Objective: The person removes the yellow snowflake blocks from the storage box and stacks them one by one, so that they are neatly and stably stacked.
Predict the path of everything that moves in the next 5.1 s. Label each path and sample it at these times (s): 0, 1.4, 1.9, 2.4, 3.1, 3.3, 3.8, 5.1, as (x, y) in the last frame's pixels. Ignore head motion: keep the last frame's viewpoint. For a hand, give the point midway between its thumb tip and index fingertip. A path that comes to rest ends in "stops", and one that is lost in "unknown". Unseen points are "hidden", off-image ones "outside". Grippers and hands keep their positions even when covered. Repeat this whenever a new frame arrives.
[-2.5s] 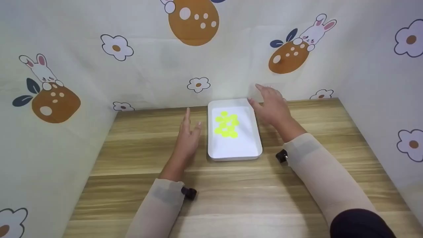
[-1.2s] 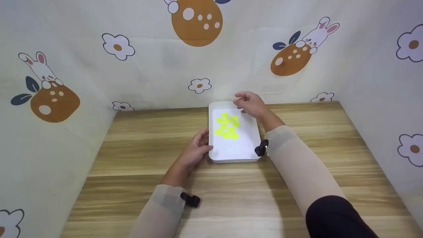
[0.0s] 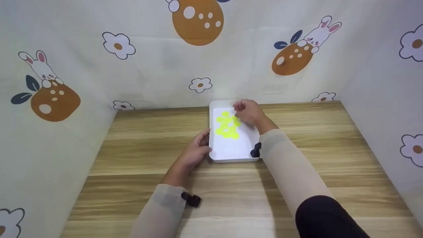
yellow snowflake block: (235, 118) (234, 116) (233, 111) (237, 102) (258, 103) (263, 105) (272, 111) (274, 119)
right hand: (233, 113) (233, 116) (232, 109) (237, 99) (259, 101) (264, 103) (272, 109) (276, 117)

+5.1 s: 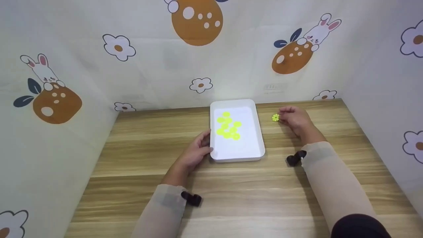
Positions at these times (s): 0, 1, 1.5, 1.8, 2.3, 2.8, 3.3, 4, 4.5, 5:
right hand: (277, 115) (274, 110) (261, 105) (251, 106) (241, 104) (237, 103) (234, 109) (235, 120) (235, 126) (236, 124)

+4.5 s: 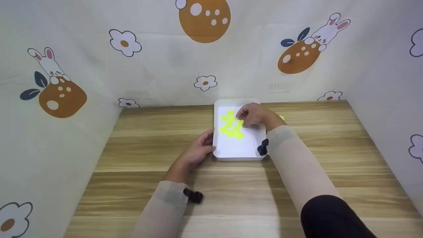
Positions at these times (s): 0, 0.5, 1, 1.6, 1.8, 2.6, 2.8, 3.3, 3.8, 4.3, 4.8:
yellow snowflake block: (241, 123) (241, 121) (239, 118) (238, 111) (238, 109) (253, 105) (258, 105) (272, 107) (280, 112) (281, 116) (281, 117)
right hand: (239, 124) (239, 123) (238, 116) (236, 110) (237, 108) (252, 105) (257, 104) (271, 106) (279, 111) (281, 114) (281, 115)

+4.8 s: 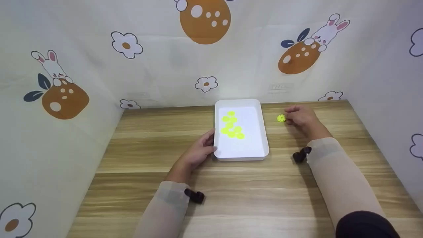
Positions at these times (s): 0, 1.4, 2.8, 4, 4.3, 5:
right hand: (281, 115) (252, 107) (233, 111) (235, 126) (236, 128) (237, 130)

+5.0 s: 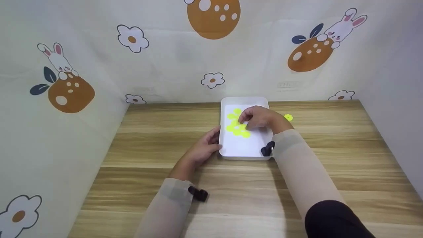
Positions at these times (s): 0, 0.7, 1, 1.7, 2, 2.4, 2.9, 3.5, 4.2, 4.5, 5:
yellow snowflake block: (243, 127) (243, 126) (243, 126) (243, 124) (242, 123) (242, 121) (241, 109) (250, 101) (274, 101) (280, 103) (289, 107)
right hand: (242, 128) (242, 127) (242, 128) (241, 128) (241, 127) (240, 121) (239, 109) (248, 100) (272, 100) (278, 103) (288, 106)

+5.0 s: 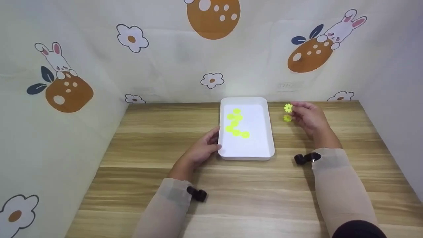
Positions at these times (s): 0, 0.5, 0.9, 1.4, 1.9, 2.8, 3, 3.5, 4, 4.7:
yellow snowflake block: (288, 108) (289, 114) (289, 115) stops
right hand: (287, 107) (289, 114) (290, 116) (290, 117) (291, 117) (274, 108) (264, 108) (243, 107) (236, 121) (240, 133)

